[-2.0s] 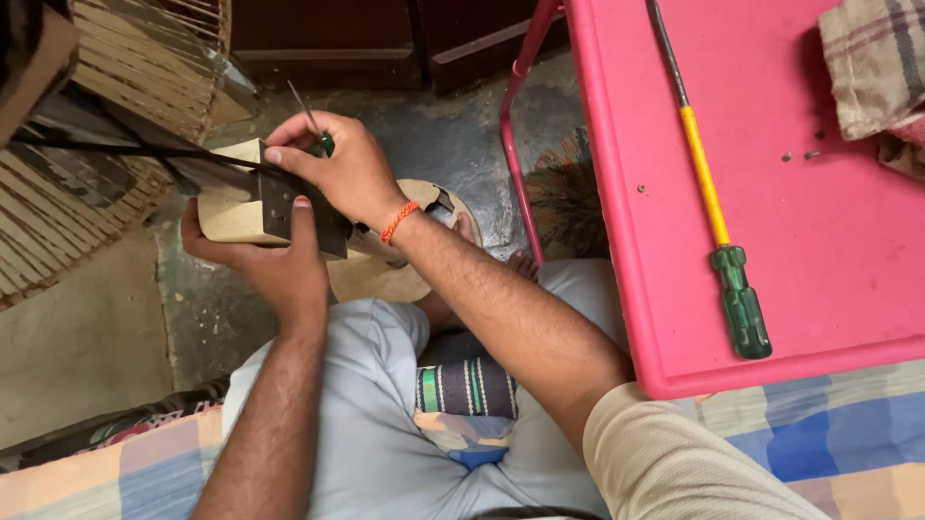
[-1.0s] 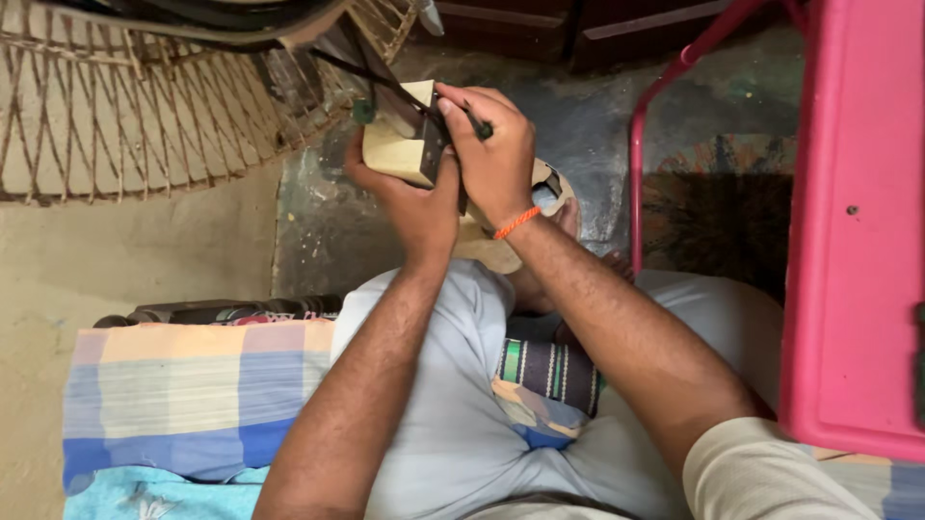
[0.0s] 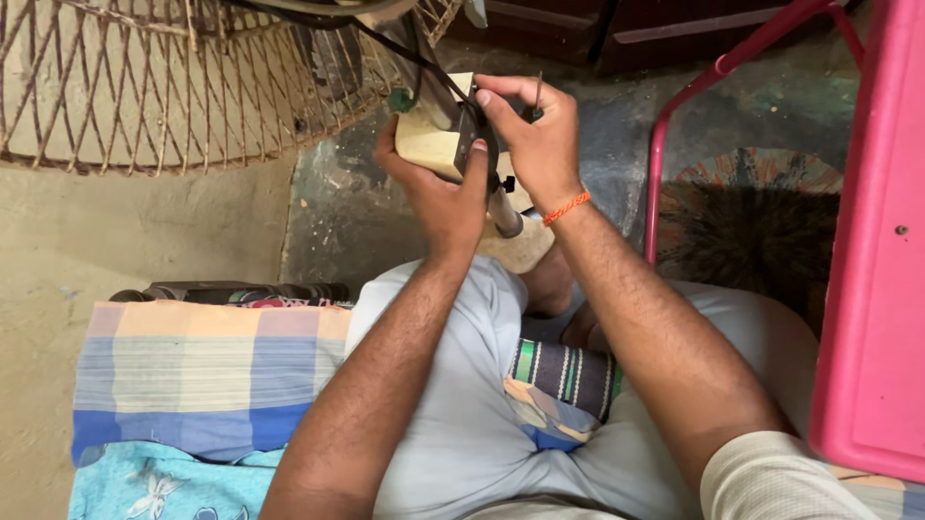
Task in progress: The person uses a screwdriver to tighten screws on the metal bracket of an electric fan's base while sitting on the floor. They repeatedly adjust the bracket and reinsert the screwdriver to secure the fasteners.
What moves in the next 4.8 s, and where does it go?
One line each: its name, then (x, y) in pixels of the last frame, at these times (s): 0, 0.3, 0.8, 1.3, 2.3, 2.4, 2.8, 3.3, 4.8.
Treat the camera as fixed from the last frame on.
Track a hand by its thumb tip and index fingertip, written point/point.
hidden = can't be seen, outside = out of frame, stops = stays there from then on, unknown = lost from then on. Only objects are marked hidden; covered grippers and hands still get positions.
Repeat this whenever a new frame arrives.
small green-handled screwdriver: (536, 105) (529, 101) (528, 96) (527, 96) (523, 99) (526, 97) (526, 104) (505, 106) (540, 117)
right hand: (484, 95)/(481, 79) (481, 92)/(482, 84) (483, 90)/(483, 90) (479, 91)/(483, 86) (480, 90)/(483, 89) (480, 87)/(485, 90) (483, 93)/(484, 86) (482, 92)/(485, 83) (526, 109)/(525, 102)

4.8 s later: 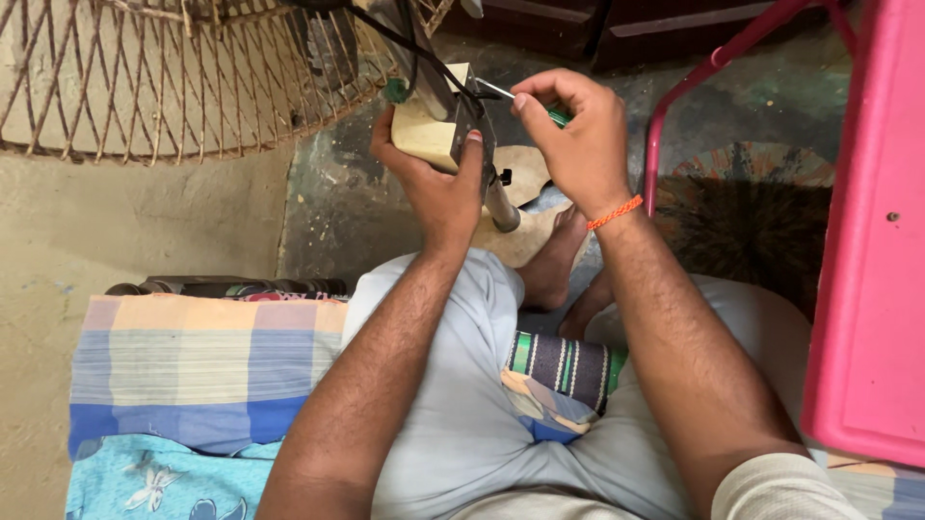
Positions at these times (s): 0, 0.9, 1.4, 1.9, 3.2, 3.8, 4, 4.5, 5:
small green-handled screwdriver: (535, 107) (532, 108) (536, 99) (536, 91) (535, 95) (541, 87) (540, 84) stops
right hand: (521, 99)/(520, 92) (513, 100)/(517, 97) (518, 93)/(523, 96) (520, 92)/(528, 85) (523, 97)/(530, 92) (545, 96)/(550, 80) (543, 90)/(546, 77) (542, 76)/(557, 72) (546, 76)/(556, 73)

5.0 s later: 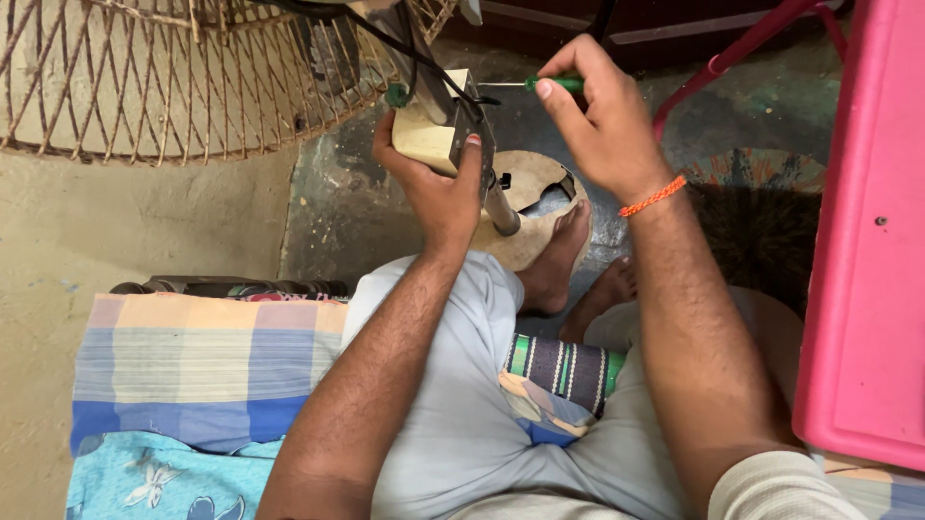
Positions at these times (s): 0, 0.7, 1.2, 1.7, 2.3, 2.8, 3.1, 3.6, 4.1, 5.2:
left hand: (472, 142)/(390, 112) (470, 140)/(389, 110) (471, 141)/(389, 112) (469, 142)/(386, 113) (469, 142)/(387, 114) (470, 138)/(388, 110) (470, 140)/(387, 111) (471, 140)/(387, 112) (468, 141)/(386, 109) (421, 150)/(387, 109)
right hand: (544, 83)/(554, 79) (535, 92)/(553, 96) (535, 85)/(557, 95) (532, 81)/(548, 96) (528, 94)/(548, 93) (533, 88)/(549, 93) (538, 72)/(549, 85) (532, 95)/(552, 86) (522, 95)/(553, 96) (516, 87)/(544, 112)

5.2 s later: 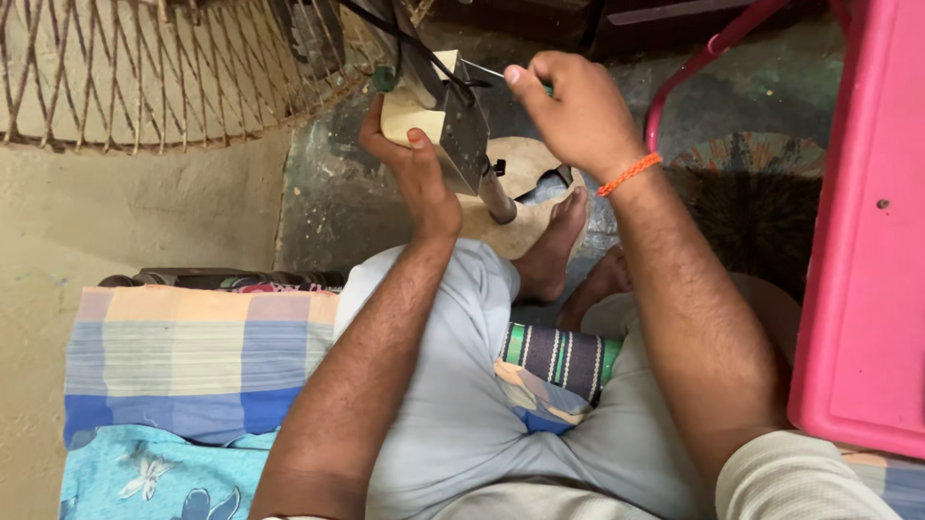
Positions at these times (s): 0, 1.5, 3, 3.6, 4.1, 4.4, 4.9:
small green-handled screwdriver: (520, 81) (532, 78) (766, 450) outside (594, 373) (500, 197) (486, 185)
pedestal fan with cream switch box: (431, 116) (434, 115) (445, 108) (440, 105) (416, 117) (413, 122) (413, 128)
left hand: (412, 137)/(379, 97) (415, 134)/(380, 99) (480, 130)/(385, 83) (453, 146)/(378, 88) (456, 144)/(363, 92) (451, 132)/(360, 94) (443, 140)/(363, 105)
right hand: (509, 71)/(538, 98) (520, 78)/(531, 81) (785, 477)/(729, 428) outside (571, 393)/(552, 362) (484, 197)/(484, 184) (472, 193)/(469, 171)

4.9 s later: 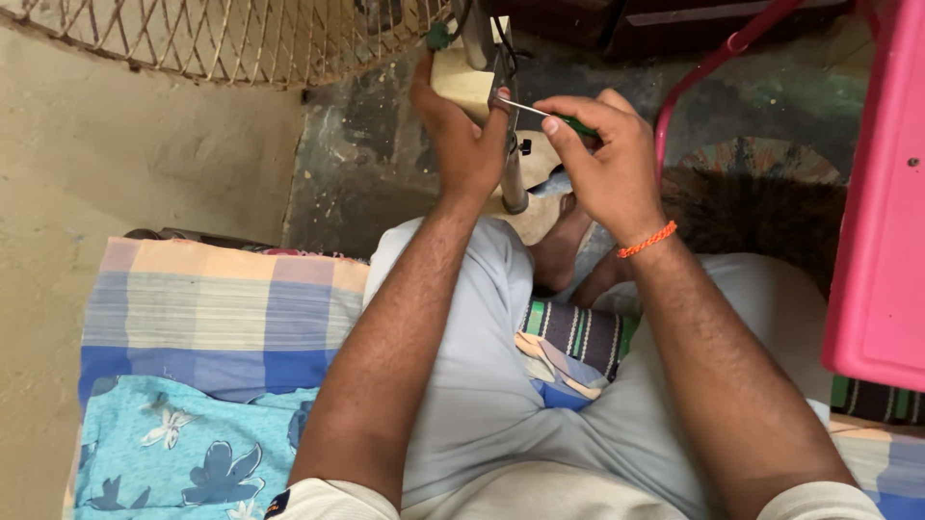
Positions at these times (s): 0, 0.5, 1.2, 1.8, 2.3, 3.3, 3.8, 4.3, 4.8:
pedestal fan with cream switch box: (474, 78) (479, 79) (479, 84) (481, 83) (486, 78) (485, 80) (487, 79) (489, 79) (493, 68)
left hand: (502, 92)/(428, 53) (502, 96)/(427, 55) (504, 97)/(428, 59) (506, 97)/(429, 58) (508, 100)/(430, 59) (510, 102)/(432, 61) (516, 107)/(429, 60) (516, 115)/(432, 58) (506, 148)/(512, 144)
right hand: (546, 128)/(544, 106) (549, 131)/(545, 109) (544, 120)/(542, 120) (545, 112)/(554, 126) (553, 106)/(557, 131) (553, 112)/(561, 133) (552, 113)/(561, 125) stops

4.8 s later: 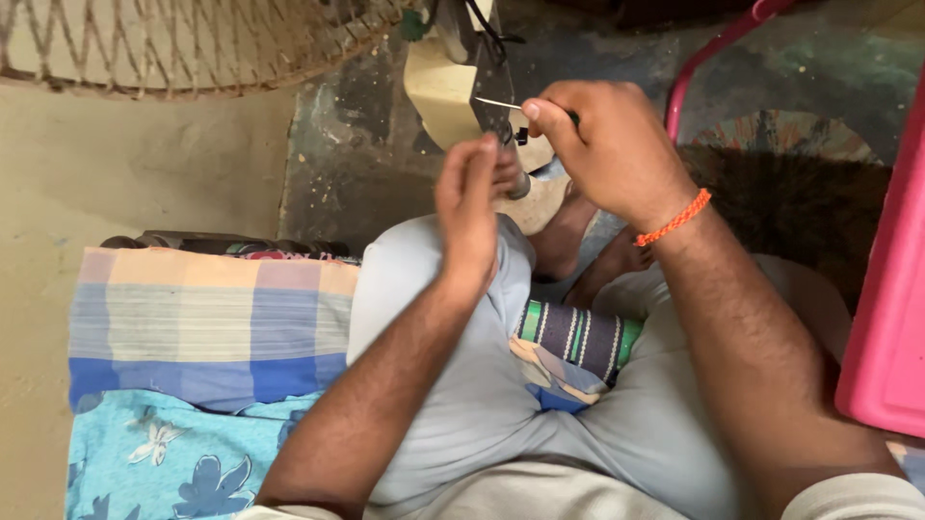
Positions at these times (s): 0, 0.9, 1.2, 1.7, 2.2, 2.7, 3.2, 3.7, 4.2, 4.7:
small green-handled screwdriver: (536, 111) (539, 114) (538, 116) (527, 109) (521, 108) (523, 106) (518, 111) (554, 85) (544, 98) (542, 103)
pedestal fan with cream switch box: (455, 75) (455, 75) (455, 75) (455, 75) (455, 75) (455, 75) (455, 75) (471, 61) stops
left hand: (489, 143)/(498, 137) (490, 89)/(525, 105) (487, 94)/(524, 105) (478, 92)/(515, 97) (471, 88)/(508, 95) (475, 87)/(513, 95) (488, 122)/(485, 134) (497, 97)/(416, 33) (484, 92)/(409, 43) (485, 93)/(409, 45)
right hand: (527, 108)/(540, 119) (560, 106)/(567, 152) (554, 117)/(565, 143) (542, 109)/(566, 127) (530, 111)/(560, 122) (540, 102)/(562, 124) (534, 107)/(548, 131) (569, 73)/(579, 110) (555, 91)/(561, 125) (556, 91)/(559, 138)

